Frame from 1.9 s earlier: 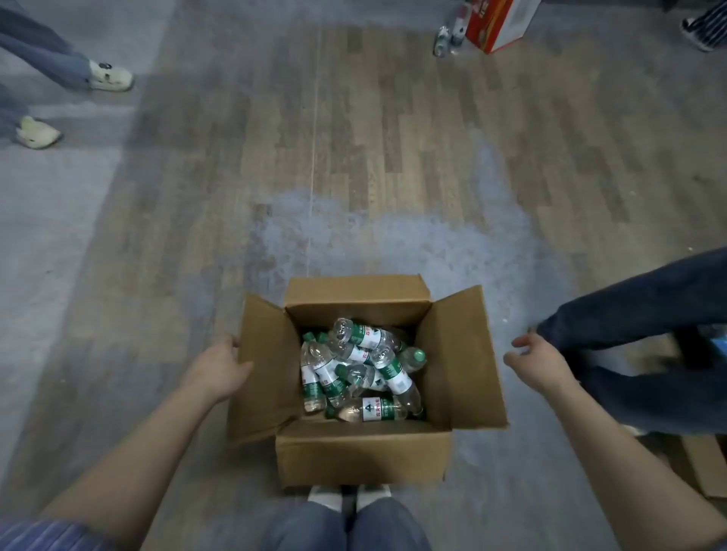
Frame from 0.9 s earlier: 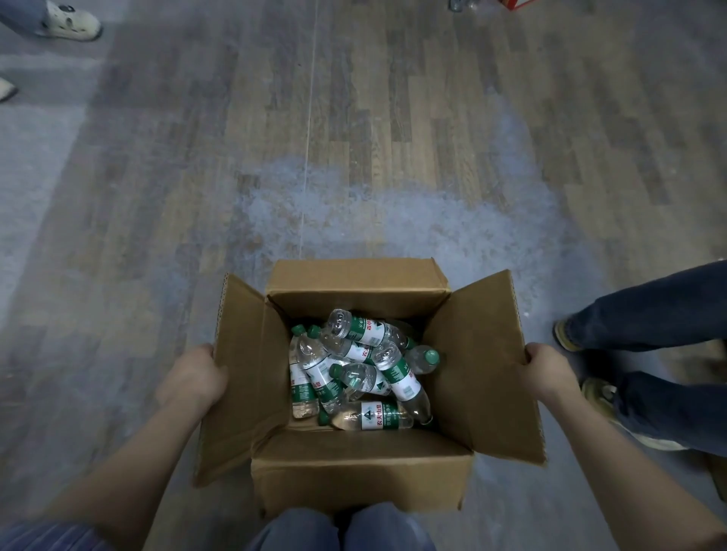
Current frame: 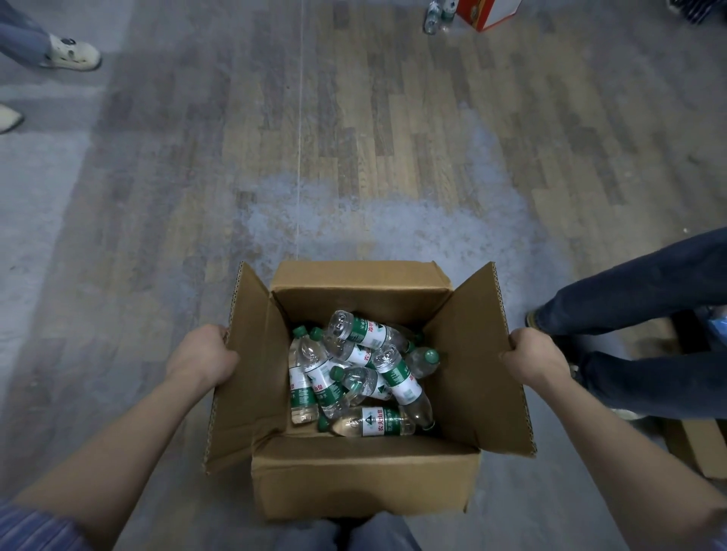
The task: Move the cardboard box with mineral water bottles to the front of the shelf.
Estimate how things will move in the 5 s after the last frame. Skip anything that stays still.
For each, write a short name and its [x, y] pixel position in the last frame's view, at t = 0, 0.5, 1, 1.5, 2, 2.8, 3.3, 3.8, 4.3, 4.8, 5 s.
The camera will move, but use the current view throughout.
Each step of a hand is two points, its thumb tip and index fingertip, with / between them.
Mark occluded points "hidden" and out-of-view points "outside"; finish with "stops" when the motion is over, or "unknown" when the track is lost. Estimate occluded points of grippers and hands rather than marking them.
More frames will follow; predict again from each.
open brown cardboard box: [365, 381] [385, 413] [420, 423] [422, 279] [434, 85] outside outside outside outside outside outside
left hand: [226, 355]/[229, 356] [151, 356]/[142, 362] [78, 286]/[51, 289] [126, 122]/[115, 122] outside outside outside outside outside outside outside
right hand: [516, 359]/[516, 360] [629, 360]/[622, 366] outside outside [709, 24]/[726, 8] outside outside outside outside outside outside

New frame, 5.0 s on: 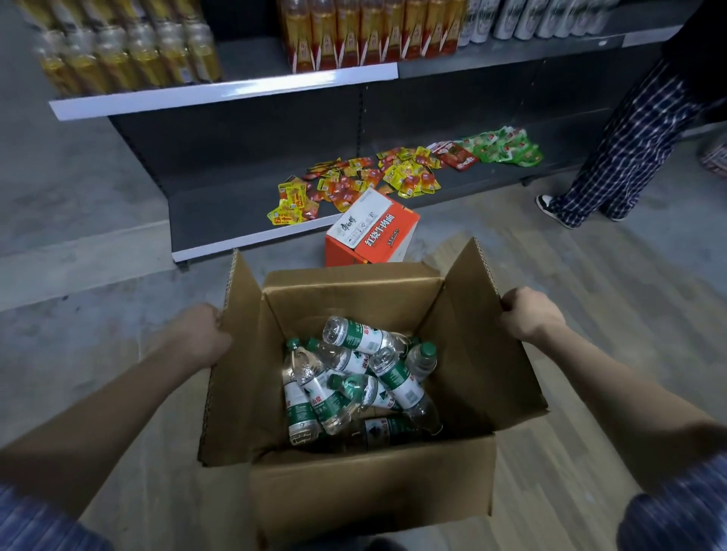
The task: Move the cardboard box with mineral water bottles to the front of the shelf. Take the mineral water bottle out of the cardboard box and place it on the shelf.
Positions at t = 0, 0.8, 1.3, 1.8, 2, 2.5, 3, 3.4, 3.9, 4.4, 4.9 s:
open brown cardboard box: [367, 386] [370, 251] [382, 198] [386, 183] [382, 186] stops
left hand: [215, 337]/[212, 344] [253, 170]/[251, 171] [281, 118]/[282, 119] [294, 104]/[295, 100] [291, 110]/[293, 112] [284, 111]/[282, 117] [306, 91]/[302, 95] [312, 87]/[312, 87] [317, 87]/[313, 86] [346, 113]/[347, 109] [375, 149]/[379, 146]
right hand: [505, 317]/[503, 319] [477, 157]/[477, 162] [477, 106]/[477, 111] [475, 98]/[474, 100] [474, 101]/[473, 106] [476, 100]/[476, 103] [475, 75]/[475, 70] [453, 85]/[449, 79] [412, 113]/[412, 110] [409, 135]/[409, 133] [430, 134]/[427, 128]

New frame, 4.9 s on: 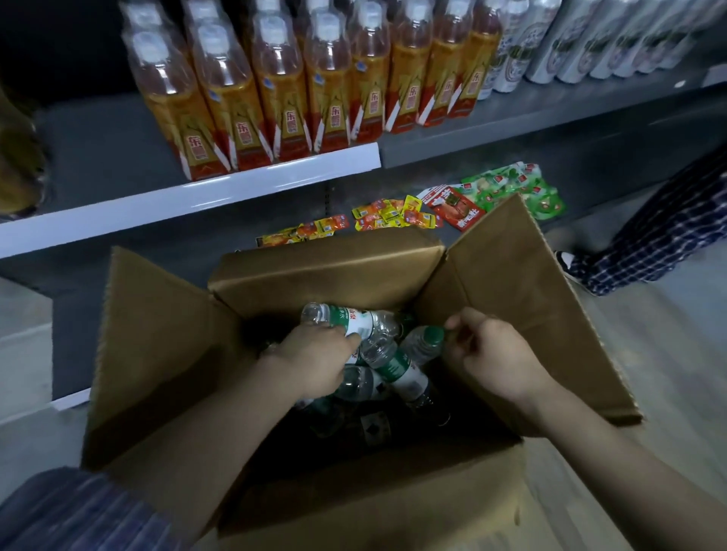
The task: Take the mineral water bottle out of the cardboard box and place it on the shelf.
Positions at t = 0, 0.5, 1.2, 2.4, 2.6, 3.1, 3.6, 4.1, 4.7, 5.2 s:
green-capped mineral water bottle: [406, 378] [406, 378] [402, 377] [376, 394] [365, 392] [352, 385] [313, 359] [140, 356] outside outside
left hand: [342, 359]/[351, 340] [386, 384]/[403, 368] [391, 424]/[403, 408] [383, 396]/[411, 373] [370, 397]/[406, 360] [369, 410]/[390, 333] [329, 434]/[291, 325] [70, 473]/outside unknown
right hand: [451, 347]/[442, 325] [464, 333]/[450, 310] [425, 297]/[419, 284] [412, 283]/[401, 263] [407, 270]/[395, 250] [419, 205]/[401, 178] [409, 128]/[381, 96] [133, 103]/[75, 65] unknown

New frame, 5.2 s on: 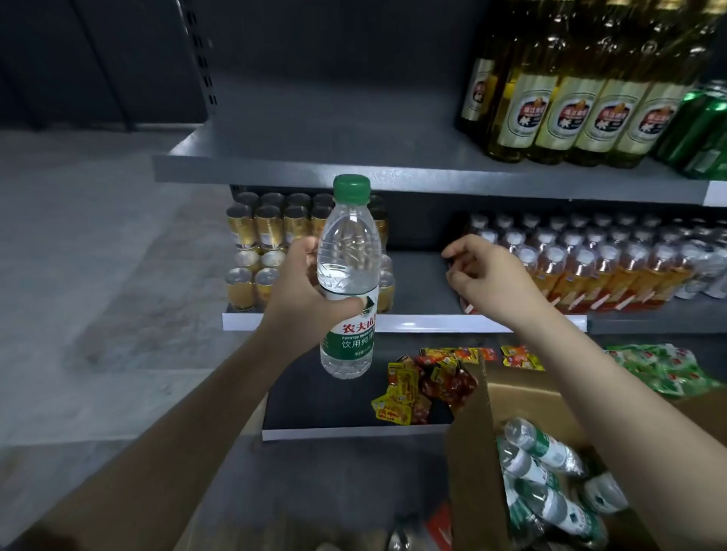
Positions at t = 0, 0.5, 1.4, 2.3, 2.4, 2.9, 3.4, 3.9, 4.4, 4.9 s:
green-capped mineral water bottle: [349, 278] [326, 158] [292, 50] [297, 64] [299, 64] [298, 64] [294, 63] [288, 59] stops
left hand: [361, 304]/[340, 252] [340, 190]/[321, 138] [302, 78]/[286, 26] [306, 89]/[296, 44] [296, 84]/[290, 47] [258, 129]/[266, 116] [249, 134]/[261, 128] [256, 128]/[265, 124] [261, 126]/[270, 123] [266, 123]/[275, 119]
right hand: [450, 271]/[442, 255] [406, 166]/[397, 151] [364, 92]/[356, 77] [325, 127]/[328, 99] [318, 130]/[324, 101] [301, 137]/[308, 103] [293, 128]/[303, 100] [288, 118]/[302, 95] [285, 112]/[300, 91] [297, 115]/[310, 96]

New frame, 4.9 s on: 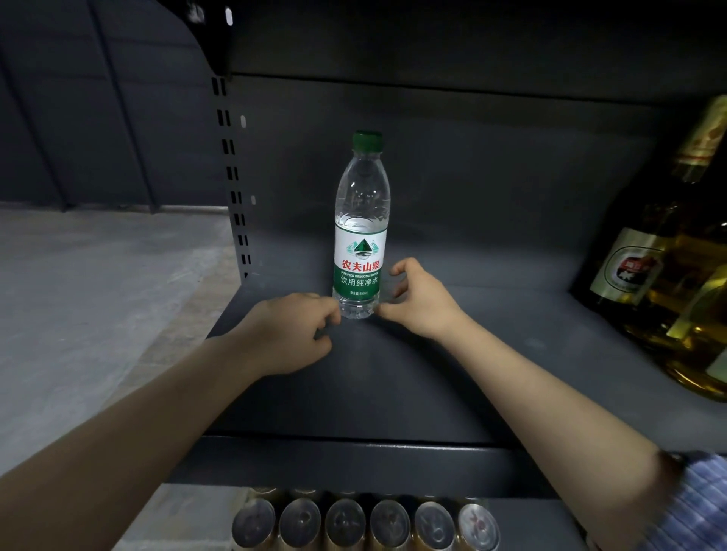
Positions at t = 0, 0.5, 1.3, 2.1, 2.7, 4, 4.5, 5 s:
left hand: [328, 331]/[339, 318] [374, 348]/[381, 322] [475, 504]/[474, 446] outside unknown
right hand: [370, 305]/[386, 272] [433, 332]/[438, 304] [554, 462]/[553, 422] outside outside unknown

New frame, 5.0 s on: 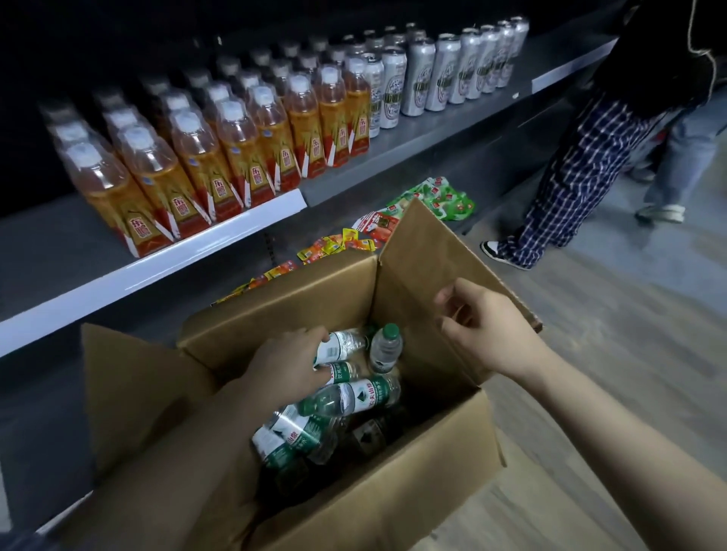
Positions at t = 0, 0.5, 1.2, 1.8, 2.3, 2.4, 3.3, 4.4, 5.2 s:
green-capped mineral water bottle: [385, 349] [385, 349] [385, 349] [386, 348] [385, 350] [383, 347] [350, 331] [193, 294] outside
left hand: [333, 358]/[331, 327] [366, 363]/[357, 333] [382, 369]/[370, 338] [395, 361]/[380, 330] [394, 367]/[382, 335] [391, 366]/[380, 332] [366, 346]/[341, 305] [229, 304]/[139, 252] unknown
right hand: [433, 318]/[434, 305] [428, 343]/[424, 327] [415, 346]/[410, 331] [416, 345]/[414, 332] [415, 343]/[411, 329] [413, 340]/[409, 326] [412, 306]/[408, 289] [329, 185]/[311, 150] unknown

